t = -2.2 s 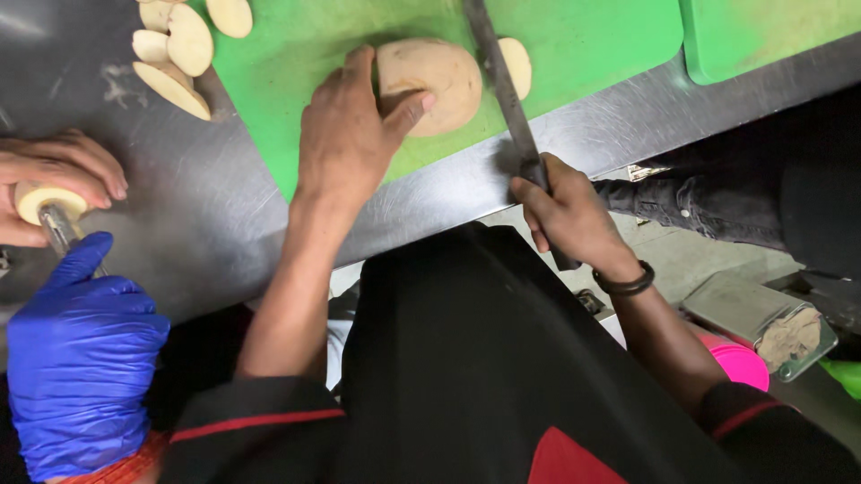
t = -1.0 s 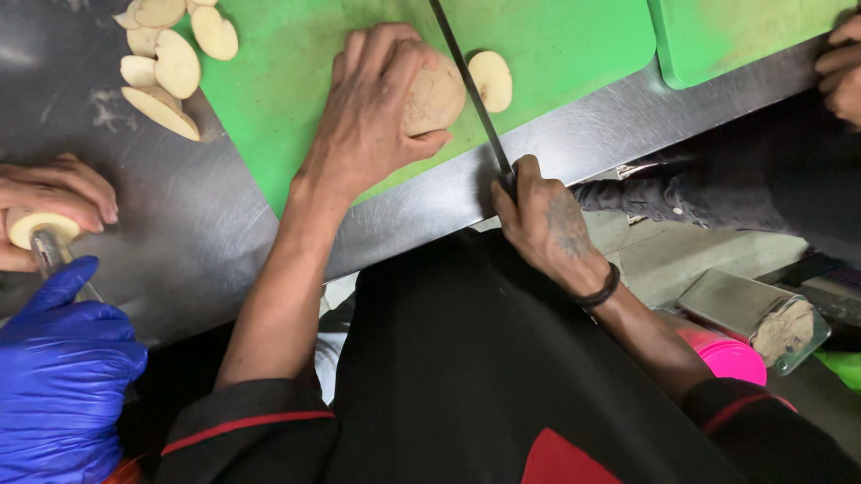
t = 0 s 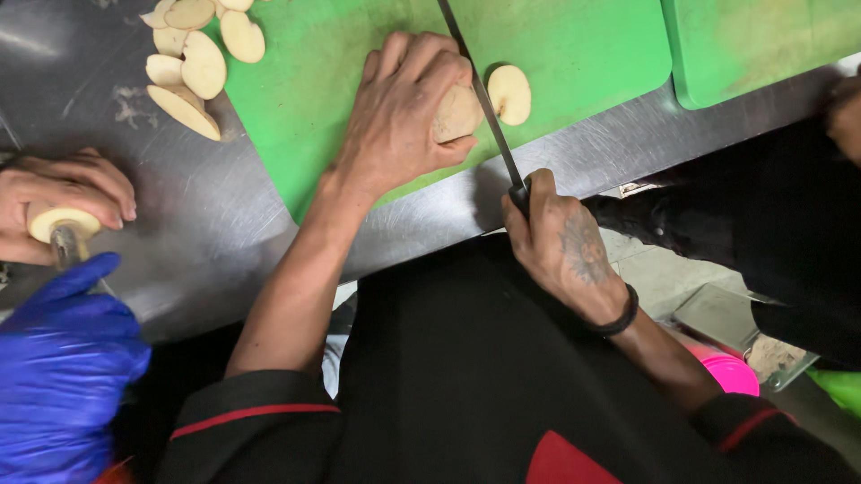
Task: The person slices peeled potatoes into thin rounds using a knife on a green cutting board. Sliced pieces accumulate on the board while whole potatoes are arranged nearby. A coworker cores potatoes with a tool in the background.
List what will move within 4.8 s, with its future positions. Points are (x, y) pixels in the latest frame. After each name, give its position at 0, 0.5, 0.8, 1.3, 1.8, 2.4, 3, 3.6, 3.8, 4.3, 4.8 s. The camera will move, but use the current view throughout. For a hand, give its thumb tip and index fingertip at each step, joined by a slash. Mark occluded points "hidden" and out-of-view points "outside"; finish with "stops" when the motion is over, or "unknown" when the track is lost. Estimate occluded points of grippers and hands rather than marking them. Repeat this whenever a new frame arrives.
long black-handled knife: (487, 108) (499, 114) (492, 115) (494, 124) (491, 127) (461, 107) (481, 126) (529, 135) (591, 106) (621, 99) (621, 94)
large oval potato: (447, 110) (435, 110) (446, 107) (448, 113) (450, 113) (480, 103) (432, 90) (396, 113) (359, 43) outside outside
potato end slices: (509, 94) (509, 94) (509, 94) (509, 94) (509, 94) (509, 94) (509, 94) (509, 94) (509, 94) (509, 94) outside
left hand: (464, 142)/(460, 78) (438, 96)/(412, 46) (467, 150)/(463, 78) (455, 126)/(460, 84) (454, 127)/(458, 85) (470, 134)/(473, 79) (443, 140)/(407, 52) (425, 150)/(370, 54) (395, 95)/outside (434, 58)/outside (291, 34)/outside
right hand: (508, 202)/(535, 201) (509, 200)/(539, 200) (508, 203)/(537, 202) (506, 205)/(535, 203) (490, 187)/(518, 187) (484, 206)/(502, 201) (505, 207)/(496, 206) (540, 200)/(541, 222) (569, 186)/(568, 199) (578, 160)/(575, 168) (582, 163)/(577, 172)

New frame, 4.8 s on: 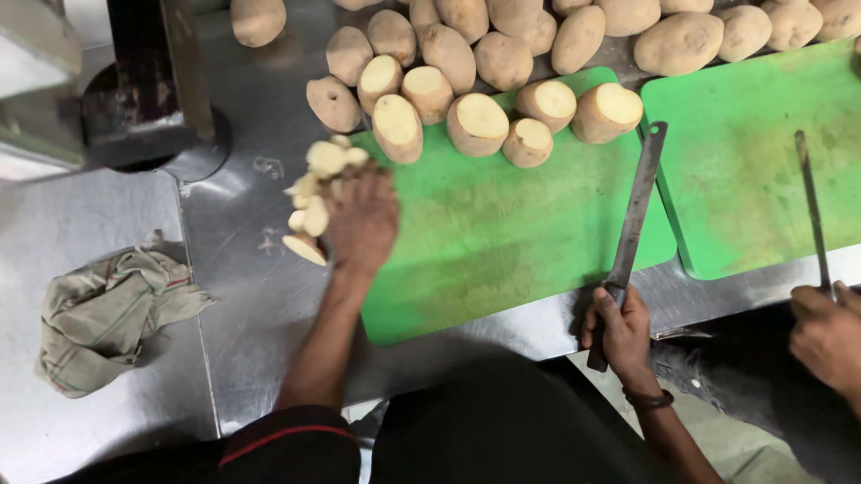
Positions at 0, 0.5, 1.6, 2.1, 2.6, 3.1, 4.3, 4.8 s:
long black-handled knife: (628, 242) (644, 243) (540, 260) (517, 242) (519, 251) (521, 257) (517, 260) (513, 243)
oval potato: (448, 58) (448, 58) (482, 234) (487, 243) (490, 246) (490, 246) (491, 248) (473, 250)
potato end slices: (332, 159) (257, 144) (257, 144) (257, 144) hidden hidden hidden hidden
left hand: (395, 194)/(385, 171) (447, 56)/(416, 32) (486, 268)/(482, 207) (491, 279)/(493, 221) (497, 268)/(497, 229) (492, 265)/(491, 235) (493, 262)/(491, 235) (482, 259)/(453, 218)
right hand: (602, 291)/(600, 299) (614, 293)/(609, 298) (550, 328)/(563, 323) (540, 321)/(558, 318) (534, 315)/(551, 317) (533, 319)/(553, 319) (518, 309)/(537, 312) (528, 315)/(548, 318)

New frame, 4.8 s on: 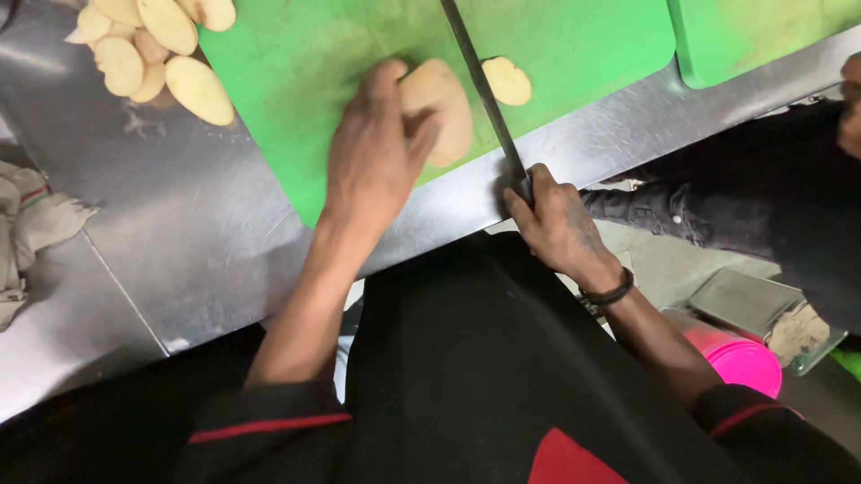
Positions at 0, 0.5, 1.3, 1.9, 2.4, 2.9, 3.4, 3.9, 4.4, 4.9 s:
long black-handled knife: (487, 97) (493, 93) (481, 100) (481, 99) (479, 100) (476, 101) (479, 126) (468, 105) (549, 87) (602, 66)
oval potato: (435, 112) (435, 103) (445, 106) (445, 108) (444, 106) (443, 108) (445, 107) (379, 162) (382, 50) outside
potato end slices: (506, 81) (506, 81) (506, 81) (506, 81) (506, 81) (506, 81) (506, 81) (506, 81) (506, 81) (509, 105)
left hand: (447, 123)/(402, 62) (459, 155)/(411, 70) (457, 127)/(454, 78) (457, 131)/(453, 79) (456, 130)/(451, 81) (456, 133)/(452, 79) (456, 132)/(448, 62) (416, 190)/(349, 133) (419, 82)/(348, 10) (527, 117)/(510, 69)
right hand: (508, 192)/(531, 192) (514, 189)/(540, 188) (504, 186)/(529, 185) (494, 172)/(519, 170) (499, 181)/(523, 182) (489, 173)/(511, 170) (494, 196)/(512, 198) (492, 200)/(516, 199) (530, 182)/(542, 189) (566, 147)/(567, 157)

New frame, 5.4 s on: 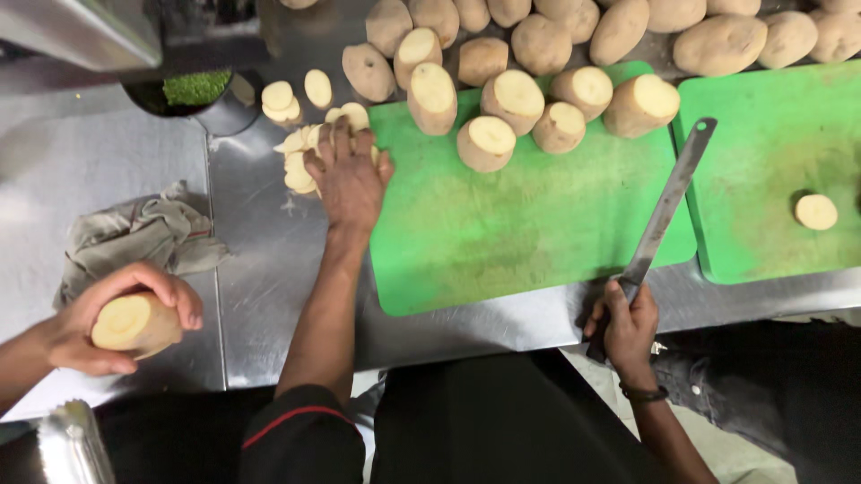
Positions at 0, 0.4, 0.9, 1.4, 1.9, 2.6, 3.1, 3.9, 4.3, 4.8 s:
long black-handled knife: (652, 235) (664, 241) (654, 236) (651, 238) (665, 203) (585, 230) (575, 229) stops
speckled oblong potato: (509, 8) (509, 8) outside outside (514, 233) (540, 210) (550, 214) (551, 215) (563, 211) (552, 217)
left hand: (388, 157)/(370, 135) (403, 45)/(383, 15) outside outside (531, 263)/(524, 188) (538, 243)/(543, 184) (550, 250)/(559, 192) (555, 240)/(560, 200) (579, 225)/(579, 182) (548, 242)/(558, 201)
right hand: (614, 284)/(611, 291) (626, 285)/(620, 289) (618, 276)/(610, 275) (614, 277)/(608, 281) (621, 266)/(617, 284) (587, 308)/(607, 315) stops

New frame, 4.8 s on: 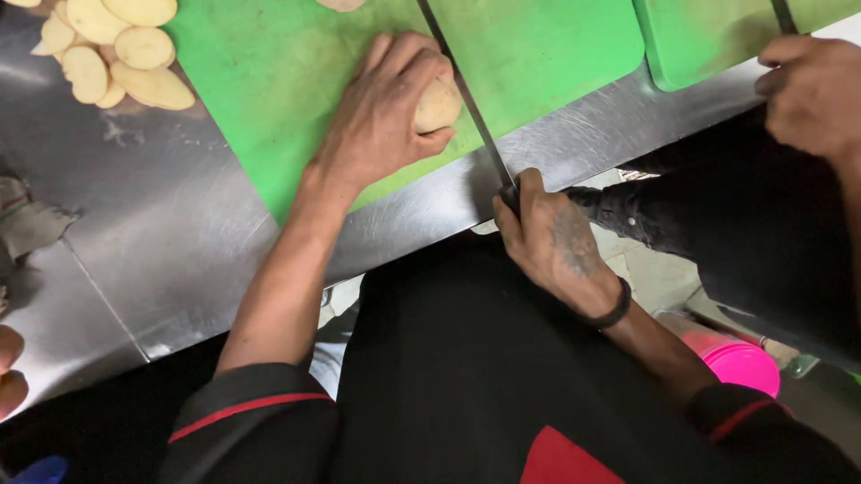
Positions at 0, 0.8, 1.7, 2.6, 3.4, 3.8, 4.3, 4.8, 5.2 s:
long black-handled knife: (471, 105) (464, 113) (468, 112) (456, 120) (450, 122) (449, 128) (450, 129) (452, 129) (440, 122)
speckled oblong potato: (430, 104) (426, 105) (432, 103) (401, 126) (407, 118) (408, 124) (410, 130) (412, 124) (399, 123)
left hand: (442, 134)/(439, 76) (438, 131)/(433, 81) (439, 126)/(439, 79) (399, 144)/(357, 142) (421, 146)/(421, 97) (418, 146)/(418, 102) (424, 145)/(423, 103) (424, 144)/(427, 103) (412, 164)/(389, 75)
right hand: (499, 202)/(525, 199) (491, 211)/(514, 205) (477, 183)/(501, 186) (482, 215)/(504, 211) (487, 224)/(511, 220) (486, 227)/(510, 225) (475, 215)/(498, 216) (465, 204)/(489, 204) (469, 220)/(489, 213)

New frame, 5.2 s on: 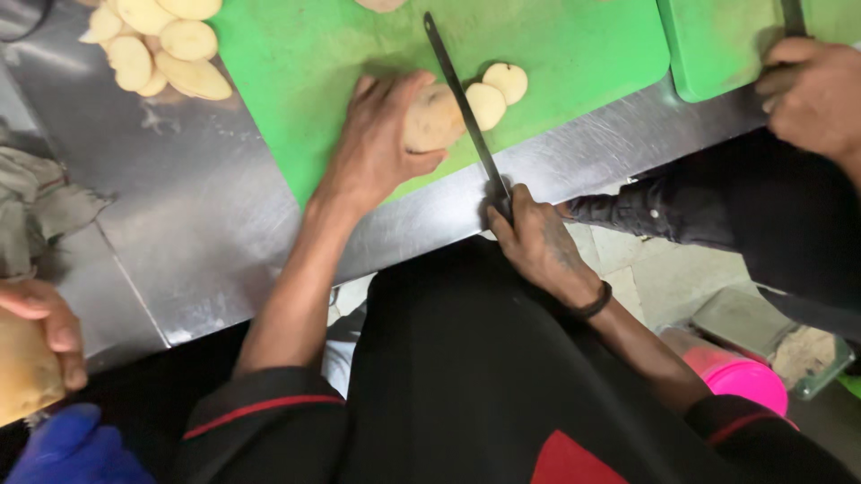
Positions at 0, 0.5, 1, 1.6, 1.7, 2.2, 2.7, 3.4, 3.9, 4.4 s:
long black-handled knife: (468, 118) (478, 126) (520, 128) (562, 113) (563, 114) (560, 105) (572, 111) (552, 103) (529, 102) (490, 127)
speckled oblong potato: (430, 117) (361, 107) (318, 46) (303, 2) stops
round potato: hidden hidden hidden hidden hidden outside outside outside (442, 125) (447, 117)
round potato end slices: (494, 94) (494, 94) (494, 94) (374, 112) (274, 121) outside hidden hidden hidden hidden
left hand: (441, 157)/(424, 70) (389, 139)/(321, 72) (358, 77)/(278, 2) (422, 128)/(422, 105) (335, 122)/(326, 102) outside outside outside (451, 167)/(455, 81) (453, 168)/(453, 72)
right hand: (493, 213)/(512, 207) (494, 213)/(515, 213) (510, 201)/(524, 208) (534, 191)/(539, 201) (534, 190)/(538, 200) (533, 187)/(535, 197) (541, 184)/(539, 191) (530, 186)/(530, 183) (523, 204)/(536, 204) (514, 217)/(537, 212)

